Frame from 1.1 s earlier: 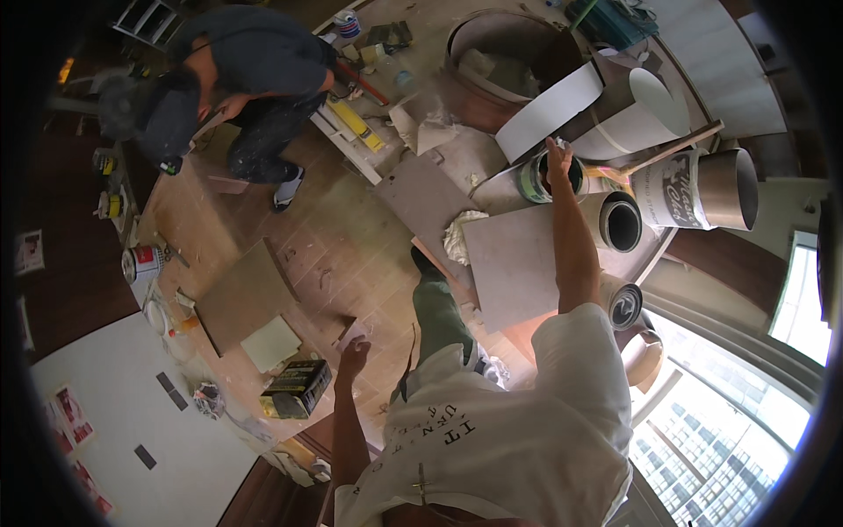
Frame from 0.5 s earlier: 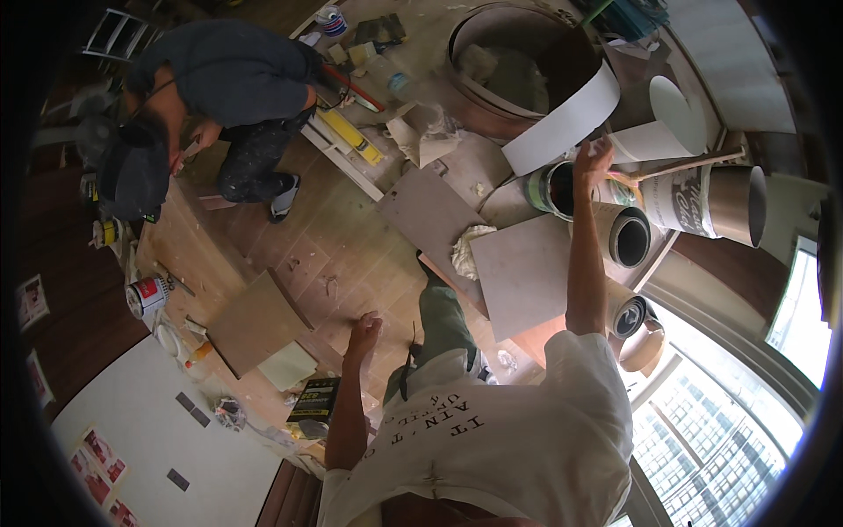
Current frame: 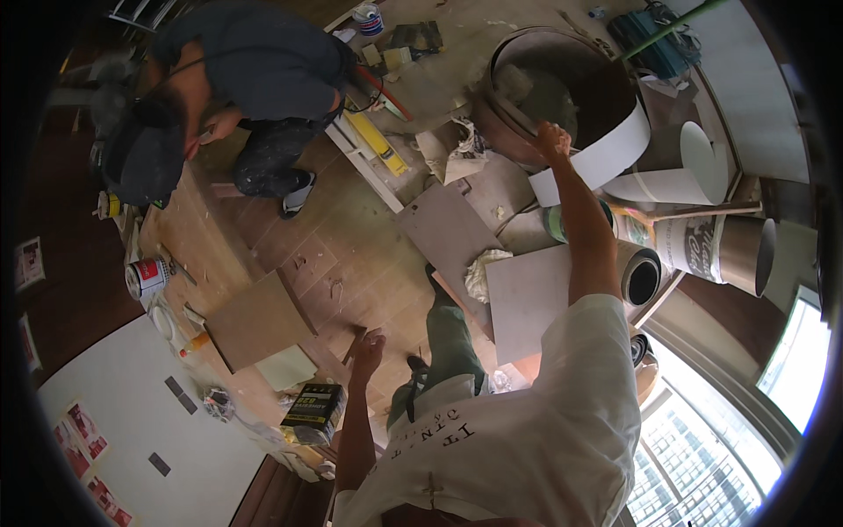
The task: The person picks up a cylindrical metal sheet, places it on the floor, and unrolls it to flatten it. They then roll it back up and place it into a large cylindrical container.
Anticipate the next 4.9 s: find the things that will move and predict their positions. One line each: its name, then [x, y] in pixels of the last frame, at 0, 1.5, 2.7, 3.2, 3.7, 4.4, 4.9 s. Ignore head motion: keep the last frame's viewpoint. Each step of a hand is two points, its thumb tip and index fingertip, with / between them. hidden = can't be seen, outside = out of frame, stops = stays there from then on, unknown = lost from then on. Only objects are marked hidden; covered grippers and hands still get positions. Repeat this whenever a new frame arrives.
brown flexible rectangular sheet: [514, 134] [638, 74] [653, 499] [698, 492] [661, 396] [636, 318] [632, 270]
left hand: [381, 339]/[380, 333] [393, 330]/[390, 319] [430, 362]/[429, 346] [503, 360]/[503, 343] [459, 330]/[456, 314] [502, 171]/[500, 158] [508, 143]/[512, 128]
right hand: [527, 144]/[536, 129] [746, 117]/[731, 99] outside [698, 519]/[704, 507] [644, 350]/[655, 347] [547, 353]/[571, 341] [521, 390]/[544, 381]

